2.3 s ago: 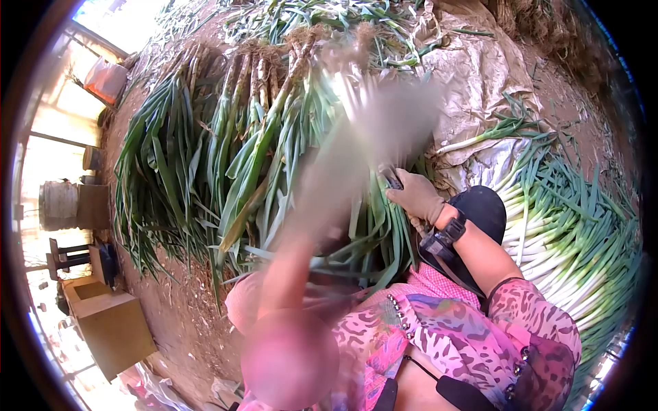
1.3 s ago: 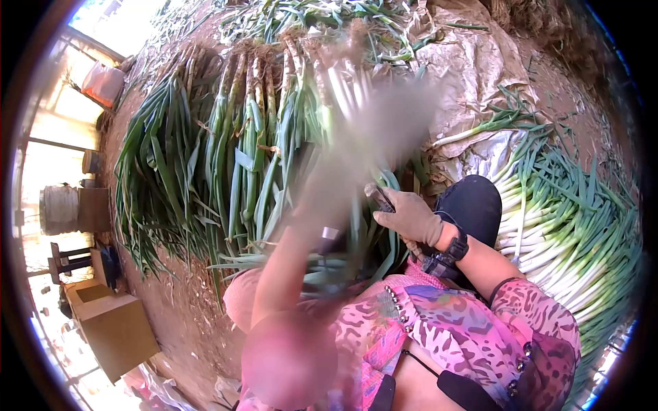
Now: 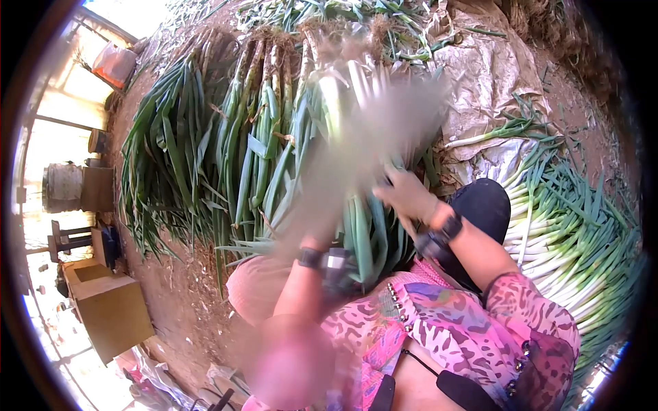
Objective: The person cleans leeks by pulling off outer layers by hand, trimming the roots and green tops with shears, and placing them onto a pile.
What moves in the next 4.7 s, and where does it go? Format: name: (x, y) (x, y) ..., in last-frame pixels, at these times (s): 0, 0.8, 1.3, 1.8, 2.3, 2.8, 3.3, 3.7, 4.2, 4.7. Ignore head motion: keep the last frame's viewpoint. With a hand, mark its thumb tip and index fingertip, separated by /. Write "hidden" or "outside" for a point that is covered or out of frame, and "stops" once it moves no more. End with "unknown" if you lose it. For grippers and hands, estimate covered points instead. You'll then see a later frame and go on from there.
metal hand tool with dark grip: (382, 181) (392, 163) (397, 152) hidden hidden hidden hidden hidden hidden hidden
bunch of thick leeks: (344, 159) (352, 171) (347, 173) (340, 129) (341, 114) (340, 125) (307, 145) (351, 125) (310, 144) (264, 149)
left hand: (336, 179)/(351, 184) (346, 192)/(362, 196) (335, 192)/(354, 198) (361, 172)/(343, 164) (356, 146)/(349, 136) (366, 146)/(363, 145) (329, 160)/(332, 160) (373, 148)/(358, 132) (336, 151)/(330, 134) (293, 161)/(299, 147)
right hand: (376, 189)/(375, 179) (364, 138)/(373, 140) (391, 166)/(399, 155) (369, 142)/(373, 125) (349, 122)/(352, 115) (374, 95)/(367, 95) (367, 112)/(375, 111) (360, 89)/(341, 94) (354, 90)/(337, 95) (365, 72)/(362, 82)

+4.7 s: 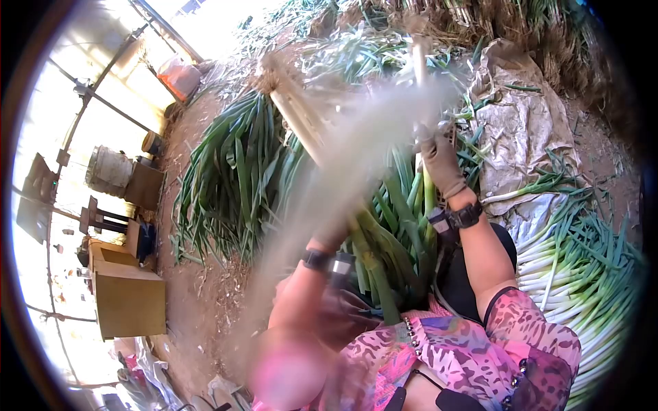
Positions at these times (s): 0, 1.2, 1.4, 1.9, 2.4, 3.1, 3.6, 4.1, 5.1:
bunch of thick leeks: (337, 180) (328, 208) (329, 215) (340, 206) (359, 209) (360, 215) (321, 213) (289, 211) (263, 220)
left hand: (359, 192)/(363, 184) (332, 242)/(356, 214) (331, 240)/(353, 208) (345, 229)/(364, 204) (370, 229)/(372, 206) (366, 237)/(381, 222) (323, 220)/(343, 200) (275, 193)/(290, 190) (236, 194)/(249, 193)
right hand: (419, 130)/(416, 138) (308, 124)/(299, 121) (310, 177)/(302, 151) (384, 22)/(390, 22) (425, 71)/(438, 72) (337, 148)/(345, 140) (378, 110)/(373, 100) (402, 261)/(395, 247) (414, 325)/(403, 318)

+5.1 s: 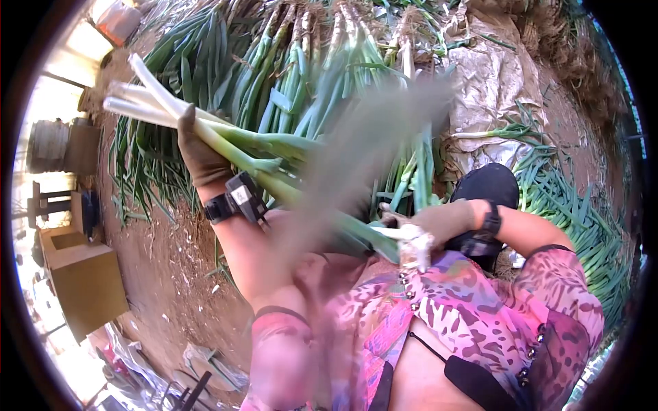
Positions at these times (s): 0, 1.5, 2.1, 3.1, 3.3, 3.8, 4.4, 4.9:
bunch of thick leeks: (224, 142) (570, 265) (529, 356) hidden hidden hidden hidden hidden
bunch of slender leeks: (411, 113) (411, 113) (411, 113) (411, 113) (411, 113) (407, 122) (388, 127) (366, 114)
left hand: (188, 107)/(204, 107) (545, 197)/(551, 172) (453, 144)/(447, 137) (442, 167)/(432, 157) (414, 134)/(406, 126) (420, 117)/(417, 121) (414, 124)/(408, 122) (387, 111)/(381, 101)
right hand: (423, 261)/(409, 253) (582, 273)/(584, 275) (521, 356)/(520, 358) (501, 154)/(502, 142) (427, 114)/(427, 115) (413, 103)/(404, 111) (425, 84)/(420, 74) (376, 107)/(382, 85)

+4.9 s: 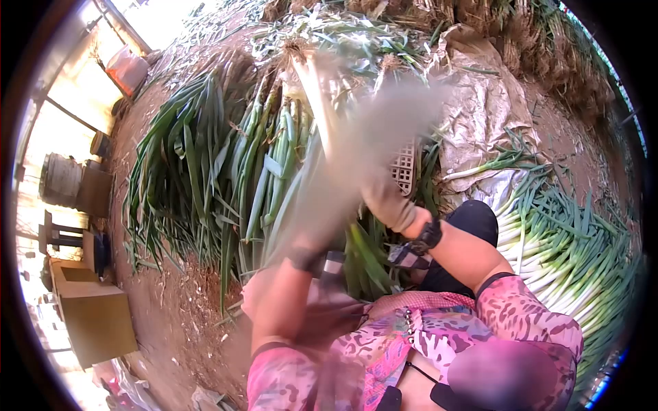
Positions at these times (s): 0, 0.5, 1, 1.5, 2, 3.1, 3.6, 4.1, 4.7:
bunch of slender leeks: (339, 185) (372, 197) (356, 197) (351, 196) (355, 198) (258, 173) (358, 192) (572, 244) (551, 374)
left hand: (354, 181)/(353, 169) (388, 226)/(392, 212) (367, 218)/(363, 211) (354, 216)/(347, 204) (353, 205)/(341, 202) (261, 167)/(263, 166) (384, 229)/(382, 222) (547, 255)/(561, 238) (465, 238)/(462, 232)
right hand: (344, 180)/(350, 156) (374, 21)/(383, 12) (411, 44)/(413, 42) outside (374, 57)/(377, 54) (372, 99)/(360, 88) (369, 208)/(354, 202) (588, 283)/(587, 284) (545, 379)/(543, 380)

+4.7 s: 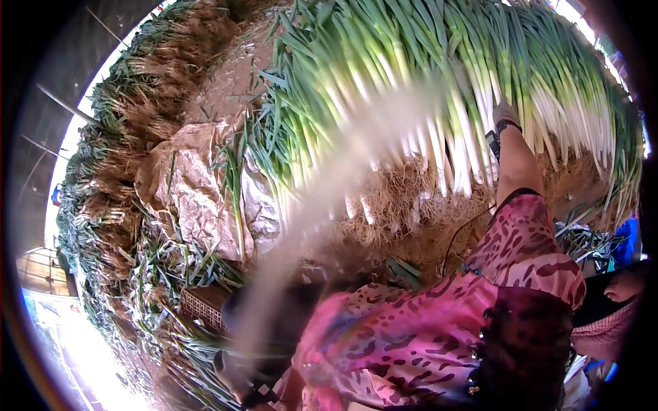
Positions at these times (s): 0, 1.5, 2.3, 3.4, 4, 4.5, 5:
metal hand tool with dark grip: hidden hidden (210, 343) (224, 337) (224, 358) (218, 354) (209, 357)
leek with roots: hidden (207, 336) (207, 336) (197, 346) (210, 344) (207, 345) (203, 350)
left hand: (226, 353)/(225, 348) (208, 371)/(210, 365) (202, 399)/(199, 398) (213, 369)/(209, 374) (224, 363)/(223, 365) (229, 359)/(222, 362) (230, 360)/(224, 363)
right hand: (503, 106)/(505, 106) (195, 344)/(198, 340) (229, 352)/(211, 341) (235, 342)/(215, 322) (232, 366)/(220, 350) (223, 360)/(218, 348) (213, 363)/(217, 357)

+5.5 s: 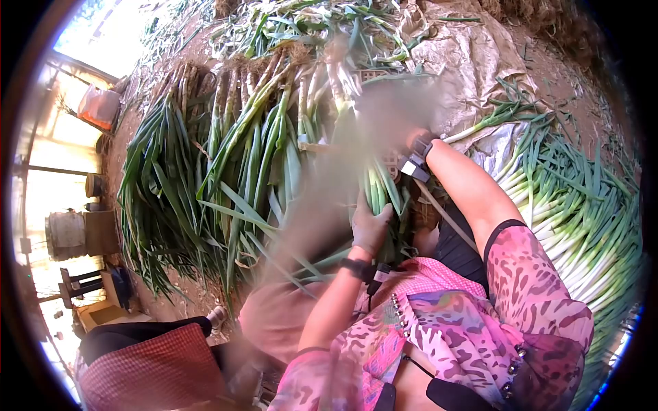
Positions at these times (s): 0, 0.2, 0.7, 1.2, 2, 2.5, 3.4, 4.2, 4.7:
metal hand tool with dark grip: (394, 179) (391, 177) (384, 172) (394, 195) (392, 187) hidden hidden (395, 165) (388, 187)
leek with roots: (375, 156) (379, 159) (394, 154) stops
leek with roots: (302, 118) (302, 118) (302, 118) (339, 147) (359, 156) (361, 157) (364, 170) (378, 155) (372, 173)
left hand: (388, 206)/(365, 187) (395, 215)/(383, 200) (369, 188)/(350, 184) (377, 201)/(361, 194) (376, 197)/(355, 189) (381, 210)/(359, 204) (380, 216)/(361, 207) (353, 197)/(337, 180) (338, 189)/(329, 180)
right hand: (368, 126)/(377, 131) (373, 131)/(379, 130) (385, 177)/(391, 170) (395, 210)/(400, 193) (397, 207)/(404, 188) (367, 152)/(376, 144) (363, 121)/(373, 113) (397, 184)/(404, 176) (388, 206)/(398, 195)

